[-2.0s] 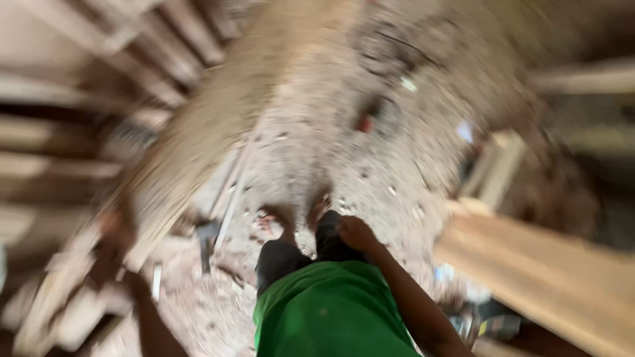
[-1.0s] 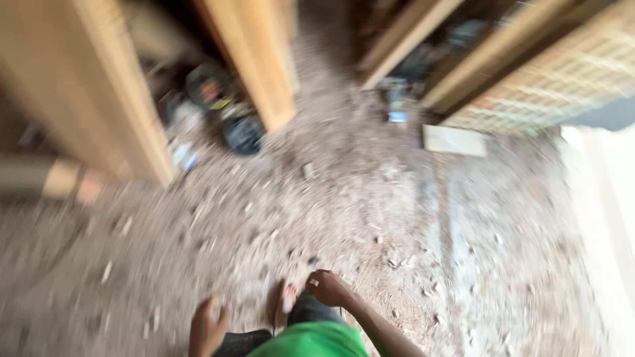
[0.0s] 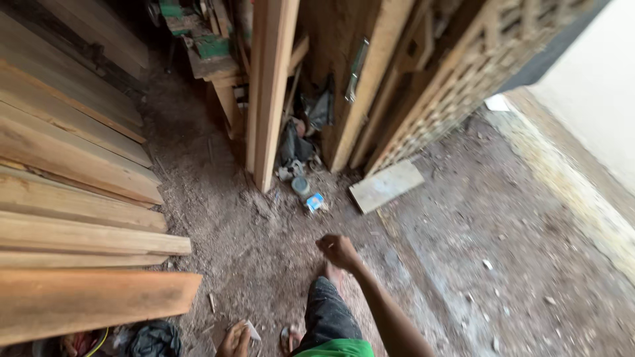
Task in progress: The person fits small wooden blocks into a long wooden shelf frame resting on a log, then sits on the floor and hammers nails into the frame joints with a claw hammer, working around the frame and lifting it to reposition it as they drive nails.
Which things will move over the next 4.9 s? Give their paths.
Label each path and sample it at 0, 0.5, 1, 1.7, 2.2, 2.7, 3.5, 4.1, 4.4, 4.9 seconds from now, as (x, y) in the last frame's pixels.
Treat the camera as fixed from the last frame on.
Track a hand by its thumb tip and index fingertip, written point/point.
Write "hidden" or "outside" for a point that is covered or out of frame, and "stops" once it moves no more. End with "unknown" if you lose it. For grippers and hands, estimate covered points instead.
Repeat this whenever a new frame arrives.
small black plastic bag of nails: hidden (318, 100) (315, 102) (249, 229) outside outside outside outside outside outside
right hand: (318, 240)/(320, 244) (313, 104)/(312, 115) (317, 106)/(317, 112) (266, 226)/(267, 227) outside outside outside outside outside outside

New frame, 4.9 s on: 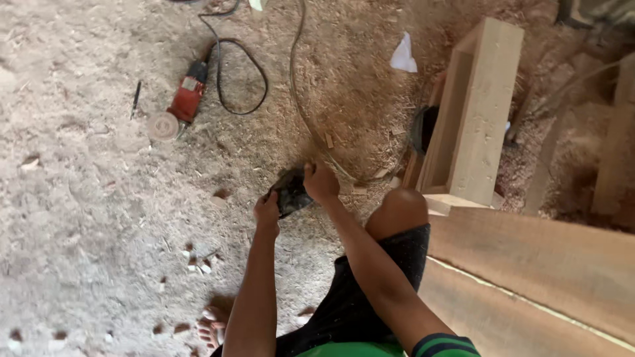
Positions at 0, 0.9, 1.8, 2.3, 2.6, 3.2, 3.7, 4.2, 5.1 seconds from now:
long rectangular wooden frame: (476, 114) (456, 106) (165, 287) (188, 322) (188, 329) (184, 329) (195, 328) (197, 339) (202, 322)
claw hammer with wooden handle: (518, 111) (518, 111) (518, 111) (487, 118) (465, 122) (407, 134) (257, 244) (248, 251) (247, 235)
left hand: (276, 181)/(275, 183) (262, 221)/(253, 208) (155, 296)/(122, 301) (180, 303)/(161, 283) (177, 304)/(164, 285) (177, 306)/(170, 288) (197, 317)/(185, 298) (214, 274)/(203, 276) (223, 271)/(204, 258)
right hand: (303, 160)/(310, 157) (470, 133)/(490, 105) (505, 95)/(522, 91) unknown

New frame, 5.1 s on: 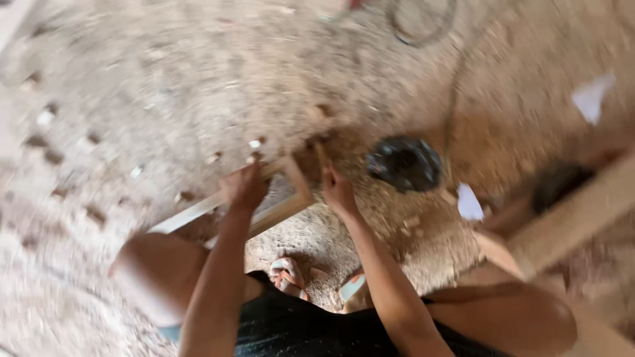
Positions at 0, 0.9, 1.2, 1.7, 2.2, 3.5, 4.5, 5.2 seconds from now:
long rectangular wooden frame: (233, 210) (210, 225) (211, 224) (210, 227) (211, 221) (193, 216) (187, 209) (189, 211)
claw hammer with wooden handle: (323, 159) (329, 162) (315, 166) (314, 166) (334, 196) (334, 196) (326, 152) (269, 141)
left hand: (273, 176)/(264, 151) (268, 165)/(271, 158) (271, 163)/(271, 153) (266, 162)/(267, 154) (252, 187)/(250, 164) (297, 177)/(300, 170) (248, 121)/(248, 117) (260, 131)/(258, 118)
right hand: (320, 170)/(321, 160) (339, 174)/(344, 163) (329, 179)/(329, 160) (326, 174)/(322, 160) (395, 151)/(399, 158) (314, 174)/(309, 174) (331, 171)/(335, 171) (296, 164)/(290, 136)

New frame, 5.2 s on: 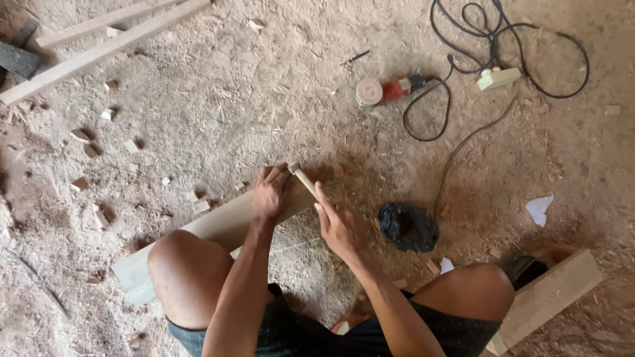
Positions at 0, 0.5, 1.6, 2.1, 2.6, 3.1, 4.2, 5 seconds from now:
long rectangular wooden frame: (213, 230) (215, 230) (215, 229) (180, 216) (267, 246) (244, 216) (257, 227) (257, 224)
claw hammer with wooden handle: (309, 184) (327, 178) (322, 186) (370, 202) (387, 205) (379, 208) (350, 199) (345, 200)
left hand: (291, 178)/(292, 168) (263, 169)/(260, 167) (262, 168)/(260, 189) (208, 147)/(208, 170) (322, 201)/(314, 219) (280, 159)/(277, 181) (297, 179)/(296, 203) (297, 179)/(293, 198)
right hand: (318, 210)/(321, 186) (330, 207)/(337, 184) (333, 211)/(336, 187) (365, 226)/(378, 205) (380, 227)/(393, 209) (374, 230)/(385, 211) (349, 224)/(357, 203) (344, 222)/(352, 201)

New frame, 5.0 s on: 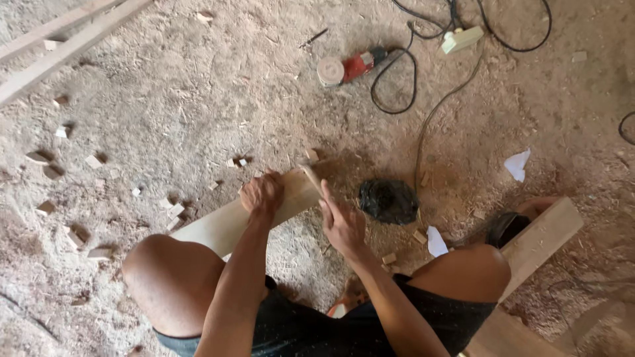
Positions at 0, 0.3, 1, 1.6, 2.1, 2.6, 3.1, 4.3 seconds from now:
claw hammer with wooden handle: (316, 182) (313, 187) (336, 233) (328, 254) (328, 254) (315, 250) (347, 232) (344, 206)
left hand: (269, 169)/(270, 189) (269, 169)/(270, 189) (289, 172)/(273, 175) (275, 185)/(265, 171) (329, 207)/(332, 203) (308, 195)/(306, 191) (309, 199)/(309, 196) (302, 194)/(305, 185)
right hand: (321, 205)/(324, 182) (322, 206)/(324, 186) (336, 240)/(343, 252) (377, 199)/(377, 200) (340, 207)/(336, 207) (316, 259)/(321, 246) (351, 245)/(356, 235) (347, 224)/(351, 222)

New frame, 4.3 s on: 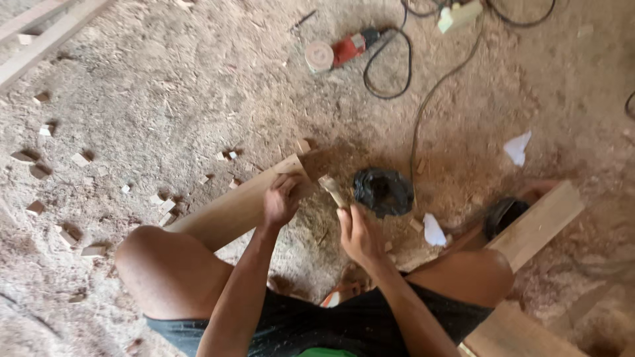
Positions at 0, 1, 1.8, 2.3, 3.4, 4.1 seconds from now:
long rectangular wooden frame: (228, 213) (228, 210) (227, 210) (227, 210) (219, 222) (214, 219)
claw hammer with wooden handle: (336, 196) (326, 185) (318, 194) (315, 190) (368, 192) (340, 205)
left hand: (295, 184)/(297, 175) (271, 170)/(262, 151) (272, 170)/(266, 148) (280, 169)/(269, 143) (254, 193)/(265, 165) (279, 213)/(274, 200)
right hand: (341, 214)/(345, 212) (327, 204)/(334, 202) (321, 209)/(330, 207) (320, 206)/(327, 198) (366, 200)/(363, 208) (342, 214)/(341, 211)

